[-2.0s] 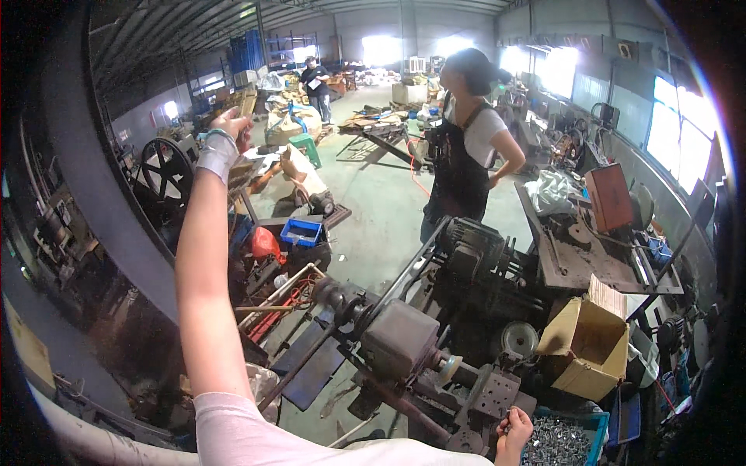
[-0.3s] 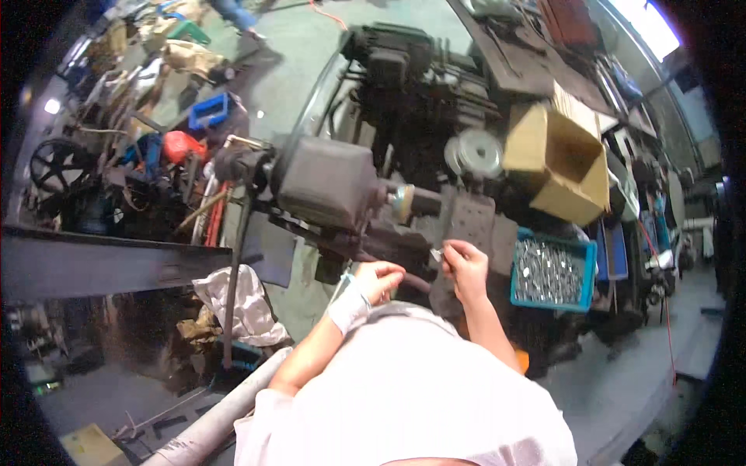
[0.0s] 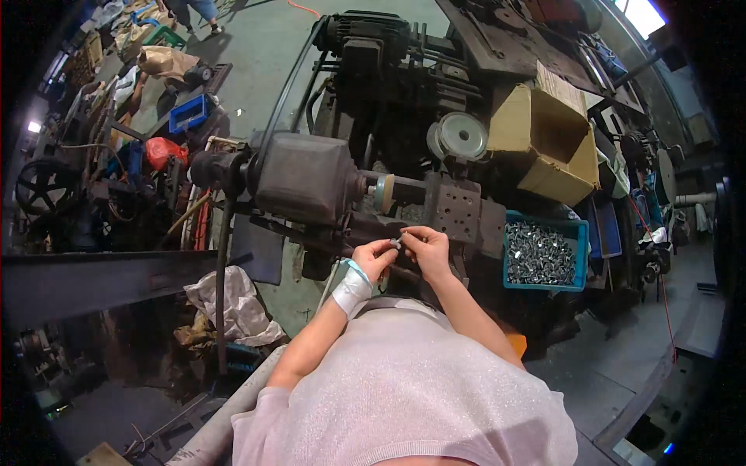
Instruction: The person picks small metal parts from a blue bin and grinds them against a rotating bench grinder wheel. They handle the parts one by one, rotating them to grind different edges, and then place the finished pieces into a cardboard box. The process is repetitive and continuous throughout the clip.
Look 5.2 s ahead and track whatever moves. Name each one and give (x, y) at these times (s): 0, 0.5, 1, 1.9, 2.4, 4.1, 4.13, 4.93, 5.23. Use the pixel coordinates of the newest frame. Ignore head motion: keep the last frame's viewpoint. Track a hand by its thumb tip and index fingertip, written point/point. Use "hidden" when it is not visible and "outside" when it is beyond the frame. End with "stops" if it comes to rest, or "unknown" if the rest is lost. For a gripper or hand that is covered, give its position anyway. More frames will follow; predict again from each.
small silver metal part: (395, 243) (389, 223) (385, 217) hidden hidden hidden hidden hidden hidden
small silver metal part: hidden hidden hidden hidden (395, 253) (387, 217) (387, 216) (402, 227) (394, 228)
left hand: (395, 251)/(397, 246) (391, 228)/(392, 233) (391, 220)/(393, 226) (384, 239)/(392, 237) (385, 244)/(390, 238) (389, 220)/(390, 227) (389, 220)/(390, 226) (398, 232)/(398, 240) (392, 231)/(391, 231)
right hand: (405, 236)/(402, 233) (397, 216)/(395, 216) (395, 207)/(395, 207) (401, 243)/(399, 240) (397, 259)/(399, 251) (397, 207)/(396, 206) (397, 207)/(397, 206) (408, 222)/(406, 219) (401, 221)/(401, 220)

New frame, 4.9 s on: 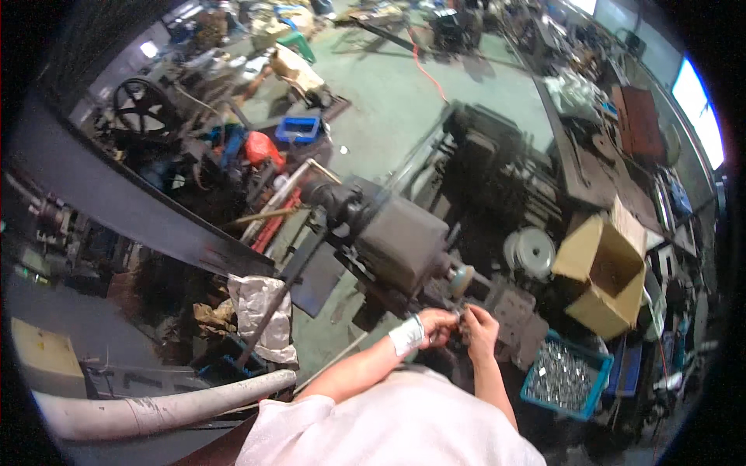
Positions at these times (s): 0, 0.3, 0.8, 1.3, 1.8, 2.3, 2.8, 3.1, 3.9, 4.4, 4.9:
small silver metal part: (459, 313) (452, 311) (449, 302) (455, 307) hidden hidden hidden hidden hidden hidden hidden
small silver metal part: hidden hidden hidden hidden (439, 326) (445, 319) (449, 302) (448, 299) (452, 309) (447, 301) (511, 315)
left hand: (454, 317)/(452, 323) (450, 314)/(448, 314) (450, 302)/(448, 310) (450, 307)/(450, 316) (435, 305)/(450, 308) (442, 323)/(442, 323) (451, 306)/(448, 314) (452, 304)/(449, 310) (448, 310)/(446, 315) (448, 305)/(446, 307) (429, 310)/(436, 312)
right hand: (466, 311)/(465, 307) (461, 308)/(460, 307) (459, 296)/(459, 296) (466, 303)/(463, 302) (451, 329)/(446, 329) (456, 319)/(454, 319) (462, 299)/(460, 300) (461, 295)/(459, 296) (460, 304)/(458, 304) (460, 296)/(458, 294) (521, 305)/(515, 302)

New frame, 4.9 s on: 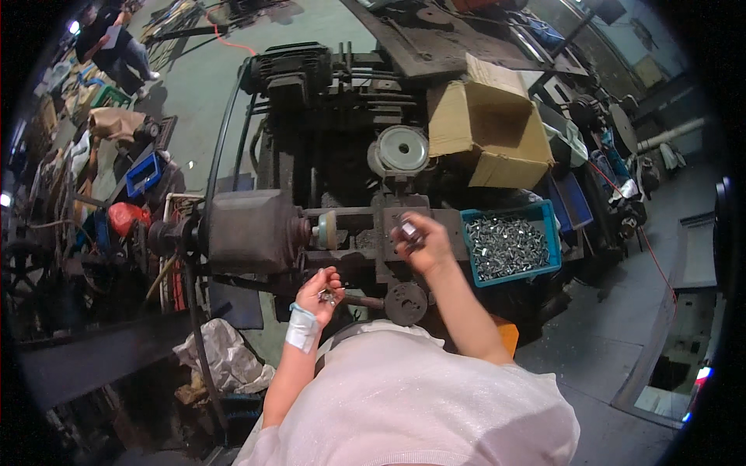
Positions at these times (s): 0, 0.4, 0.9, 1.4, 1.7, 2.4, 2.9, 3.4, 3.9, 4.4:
small silver metal part: (409, 231) (507, 136) hidden hidden hidden hidden hidden hidden hidden hidden
handful of small metal parts: (329, 297) (339, 289) (356, 298) hidden hidden hidden hidden hidden hidden hidden
small silver metal part: hidden hidden (361, 283) (353, 274) (344, 259) (342, 253) (344, 255) (367, 250) (392, 245) (423, 249)
left hand: (324, 273)/(333, 270) (335, 285)/(339, 274) (358, 284)/(353, 262) (351, 277)/(355, 277) (344, 260)/(349, 264) (340, 255)/(346, 260) (342, 259)/(345, 260) (342, 256)/(344, 262) (79, 141)/(80, 125) (221, 290)/(227, 238)
right hand: (414, 216)/(406, 216) (525, 131)/(518, 138) (368, 287)/(365, 282) (361, 269)/(359, 270) (350, 248)/(349, 250) (349, 243)/(348, 243) (351, 246)/(350, 246) (350, 241)/(350, 240) (401, 233)/(396, 233) (430, 242)/(429, 243)

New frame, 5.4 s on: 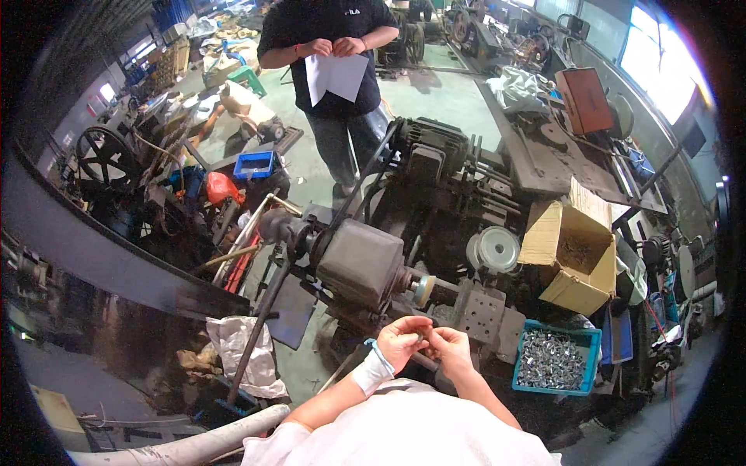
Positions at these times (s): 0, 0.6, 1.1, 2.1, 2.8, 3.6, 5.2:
small silver metal part: (421, 334) (422, 339) (420, 321) (423, 317) (419, 312) hidden (422, 319)
left hand: (415, 335)/(421, 320) (418, 342)/(420, 339) (419, 323)/(421, 327) (418, 316)/(422, 323) (420, 315)/(418, 319) (413, 326)/(426, 326) (421, 321)/(423, 325)
right hand: (432, 332)/(427, 335) (432, 338)/(432, 336) (428, 317)/(426, 317) (433, 313)/(430, 310) (429, 307)/(429, 304) (414, 347)/(414, 342) (430, 312)/(429, 312)

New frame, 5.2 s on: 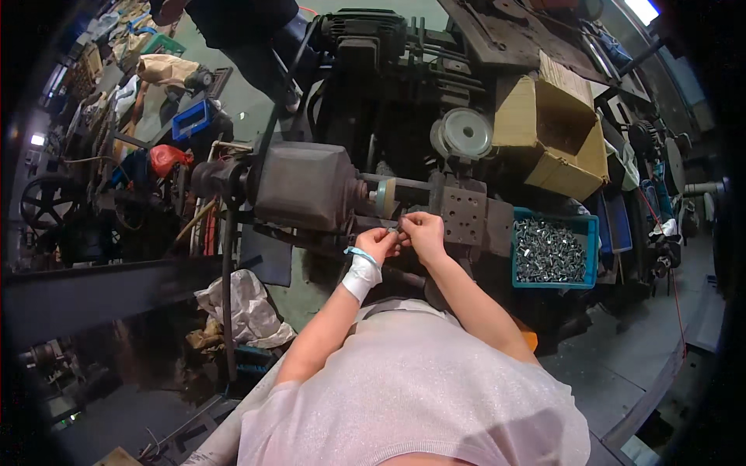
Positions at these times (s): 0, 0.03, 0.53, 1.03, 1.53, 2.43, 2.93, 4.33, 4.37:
small silver metal part: (395, 231) (395, 228) (390, 222) (399, 235) (391, 222) (474, 252) hidden (490, 249) (489, 248)
left hand: (394, 233)/(398, 237) (394, 230)/(398, 235) (392, 222)/(395, 227) (390, 234)/(399, 241) (391, 224)/(391, 226) (370, 262)/(375, 262) (356, 264)/(361, 263) (365, 270)/(370, 272) (366, 269)/(371, 271)
right hand: (402, 220)/(401, 221) (401, 217)/(401, 218) (399, 211)/(398, 211) (406, 228)/(401, 225) (400, 211)/(398, 212) (475, 227)/(468, 230) (485, 224)/(478, 230) (491, 230)/(486, 225) (491, 231)/(486, 226)

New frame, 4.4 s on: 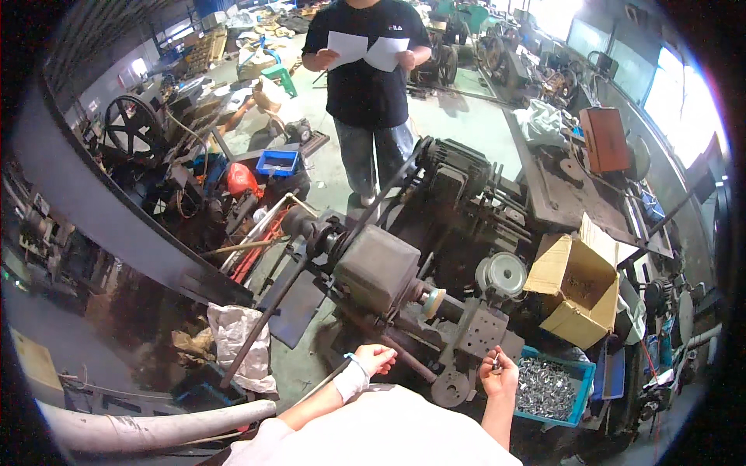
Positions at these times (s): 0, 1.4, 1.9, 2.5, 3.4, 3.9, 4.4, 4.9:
small silver metal part: (495, 366) (500, 361) (586, 298) hidden hidden hidden hidden hidden
left hand: (392, 352)/(394, 356) (393, 355)/(395, 358) (386, 350)/(387, 355) (383, 361)/(383, 366) (396, 375)/(396, 379) (395, 376)/(396, 380) (402, 377)/(402, 380) (409, 372)/(408, 376)
right hand: (502, 352)/(499, 348) (504, 359)/(507, 348) (592, 305)/(586, 305) (532, 385)/(550, 379) (529, 382)/(547, 375) (530, 382)/(545, 376) (528, 384)/(539, 377) (546, 377)/(545, 379)

